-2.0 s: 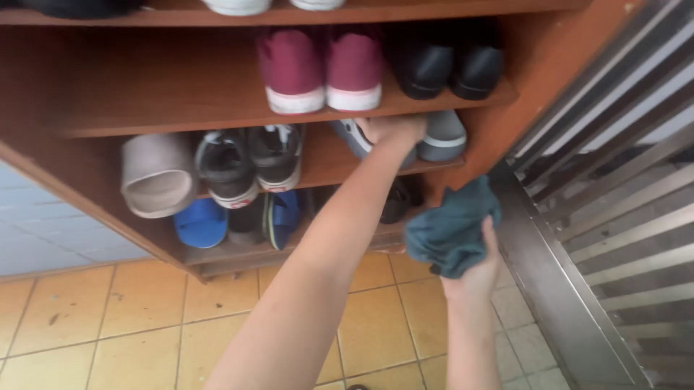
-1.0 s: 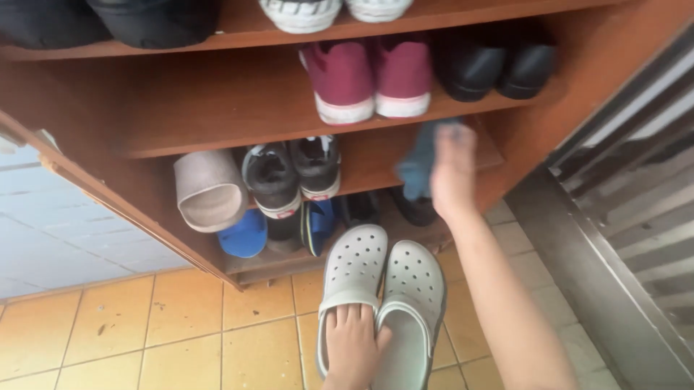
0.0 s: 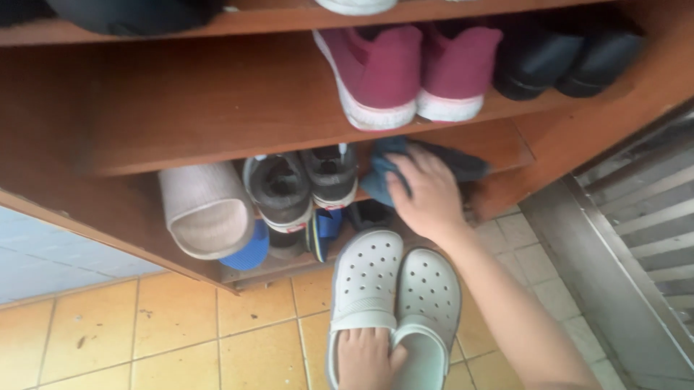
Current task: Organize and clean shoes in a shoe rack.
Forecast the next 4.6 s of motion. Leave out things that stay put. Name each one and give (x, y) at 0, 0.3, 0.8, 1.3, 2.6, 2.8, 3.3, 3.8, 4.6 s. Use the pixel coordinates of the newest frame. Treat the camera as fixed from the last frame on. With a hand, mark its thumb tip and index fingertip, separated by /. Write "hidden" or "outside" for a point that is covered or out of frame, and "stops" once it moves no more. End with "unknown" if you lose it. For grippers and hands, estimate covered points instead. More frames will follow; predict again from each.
teal cleaning cloth: (412, 165) (479, 139) (434, 159) (464, 143) (464, 271) (419, 309) (336, 319) (352, 351) (349, 327)
pair of gray clogs: (395, 314) (397, 319) (403, 310) (428, 316) (454, 164) stops
left hand: (402, 349)/(384, 312) (402, 345)/(383, 311) (400, 347)/(383, 310) (415, 349)/(391, 301) (462, 314)/(446, 263) (399, 332)/(386, 282) (291, 310)/(286, 291) (258, 323)/(303, 302) (271, 327)/(255, 294)
right hand: (401, 171)/(405, 155) (498, 129)/(496, 120) (405, 161)/(406, 149) (483, 123)/(478, 112) (517, 249)/(477, 235) (440, 291)/(432, 278) (372, 318)/(377, 300) (386, 302)/(382, 267) (424, 295)/(415, 291)

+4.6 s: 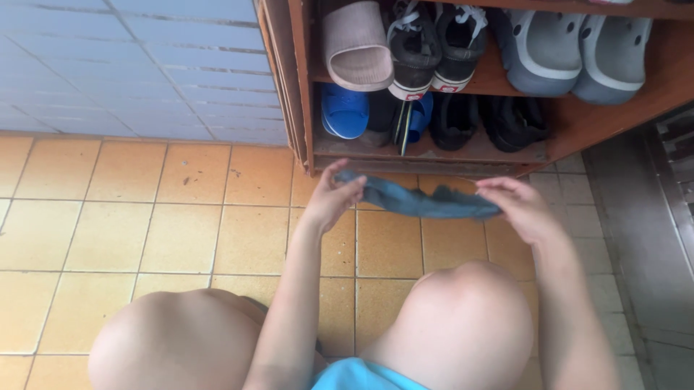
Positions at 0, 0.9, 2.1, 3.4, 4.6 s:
teal cleaning cloth: (421, 199) (420, 228) (450, 205) (485, 173) (499, 304)
pair of black shoes: (488, 121) (488, 121) (488, 121) (478, 122) (492, 253)
left hand: (362, 181)/(347, 162) (367, 197)/(359, 195) (473, 248)/(474, 229) (459, 175)/(487, 161) (462, 298)/(467, 298)
right hand: (492, 187)/(484, 184) (479, 218)/(465, 209) (470, 205)/(445, 195) (476, 165)/(492, 157) (489, 292)/(502, 291)

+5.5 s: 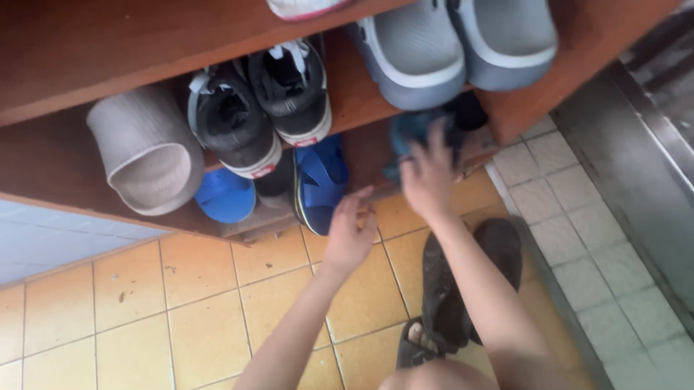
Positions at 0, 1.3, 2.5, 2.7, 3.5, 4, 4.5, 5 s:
teal cleaning cloth: (418, 135) (451, 118) (462, 160) (451, 144) hidden hidden hidden (404, 177)
black insole: (468, 110) (468, 110) (443, 168) (427, 168) (411, 187) (405, 191) (381, 201) (376, 224)
blue sandal with black sole: (320, 184) (320, 184) (320, 184) (320, 184) (320, 184) (320, 184) (320, 184) (353, 188)
left hand: (371, 216)/(370, 191) (423, 176)/(429, 157) (402, 197)/(424, 182) (382, 201)/(406, 185) (363, 225)/(389, 213) (360, 235)/(383, 224) (357, 247)/(354, 235) (363, 252)/(354, 244)
right hand: (410, 155)/(412, 134) (430, 150)/(435, 126) (423, 143)/(425, 132) (418, 129)/(425, 111) (402, 107)/(401, 99) (383, 103)/(384, 92) (364, 115)/(364, 103) (411, 166)/(408, 161)

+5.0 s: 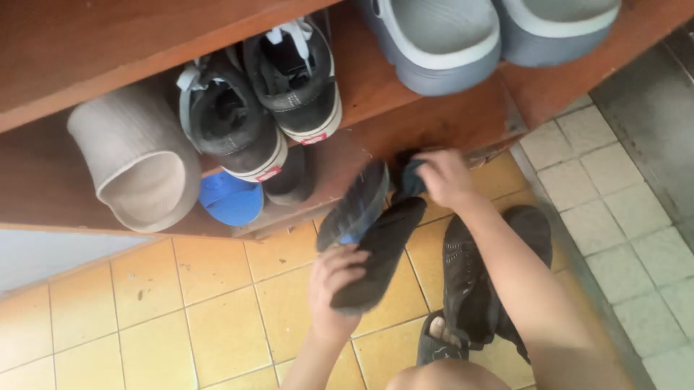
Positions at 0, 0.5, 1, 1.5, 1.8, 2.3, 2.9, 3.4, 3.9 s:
teal cleaning cloth: (412, 177) (439, 115) (361, 210) (406, 135) (399, 167) (414, 122) (471, 112) (436, 125) (437, 125)
black insole: (380, 255) (346, 246) (324, 276) (350, 228) (345, 234) (357, 235) (390, 267) (433, 248) hidden
blue sandal with black sole: (354, 208) (403, 225) stops
left hand: (370, 275)/(359, 269) (352, 267)/(326, 269) (325, 266)/(304, 275) (352, 264)/(341, 263) (354, 261)/(334, 262) (359, 268)/(348, 266) (381, 292)/(390, 289) (422, 274)/(456, 296) (365, 202)/(372, 186)
right hand: (419, 165)/(415, 158) (396, 92)/(399, 76) (355, 212)/(348, 201) (389, 168)/(396, 161) (410, 162)/(410, 156) (398, 147)/(396, 129) (426, 97)/(426, 87) (389, 121)/(388, 110) (388, 123)/(391, 118)

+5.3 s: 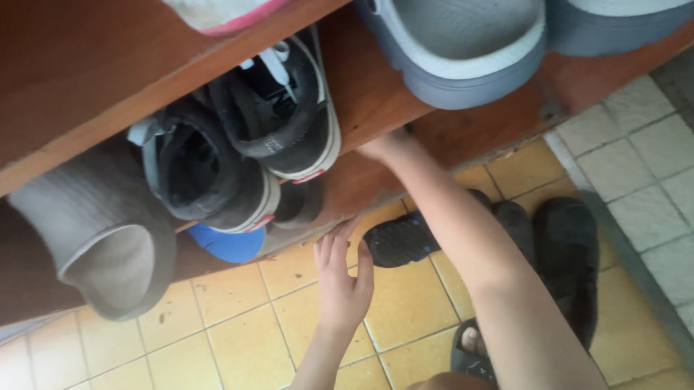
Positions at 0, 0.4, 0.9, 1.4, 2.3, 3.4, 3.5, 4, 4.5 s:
teal cleaning cloth: (408, 130) (523, 117) (397, 140) (492, 94) (414, 282) (408, 299) stops
pair of black shoes: (544, 271) (544, 271) (544, 271) (544, 271) (511, 280) (429, 130) (441, 129) (437, 132) (437, 132)
left hand: (364, 247)/(357, 218) (367, 245)/(363, 213) (333, 261)/(321, 235) (357, 266)/(355, 249) (409, 278)/(405, 259) (423, 203)/(377, 168) (433, 189)/(380, 149) (365, 227)/(349, 188) (254, 252)/(192, 220)
right hand: (346, 118)/(354, 97) (457, 81)/(473, 52) (343, 147)/(339, 136) (462, 106)/(474, 74) (499, 291)/(529, 283) (432, 107)/(459, 114) (431, 97)/(453, 95) (429, 115)/(453, 110) (270, 250)/(258, 212)

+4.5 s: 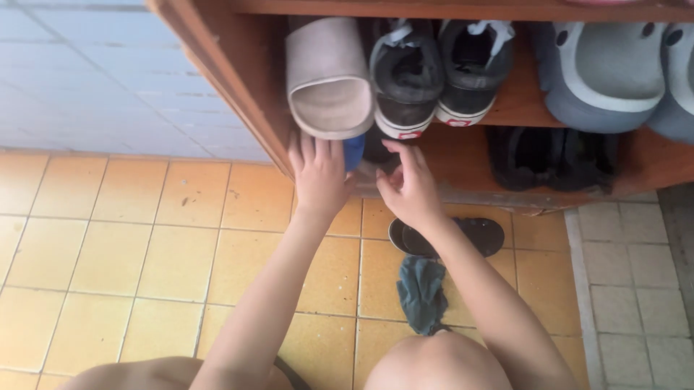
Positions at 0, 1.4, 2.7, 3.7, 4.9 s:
teal cleaning cloth: (423, 292) (433, 292) (321, 135) hidden hidden
blue sandal with black sole: (349, 152) (372, 248) stops
pair of dark slippers: (377, 149) (353, 137) (298, 236) (311, 223) (305, 220)
left hand: (353, 173)/(334, 122) (376, 161)/(361, 142) (323, 266)/(289, 246) (336, 253)/(303, 234) (339, 259)/(309, 236)
right hand: (378, 173)/(387, 140) (435, 280)/(441, 267) (320, 154)/(319, 138) (406, 104)/(410, 88) (334, 122)/(333, 117)

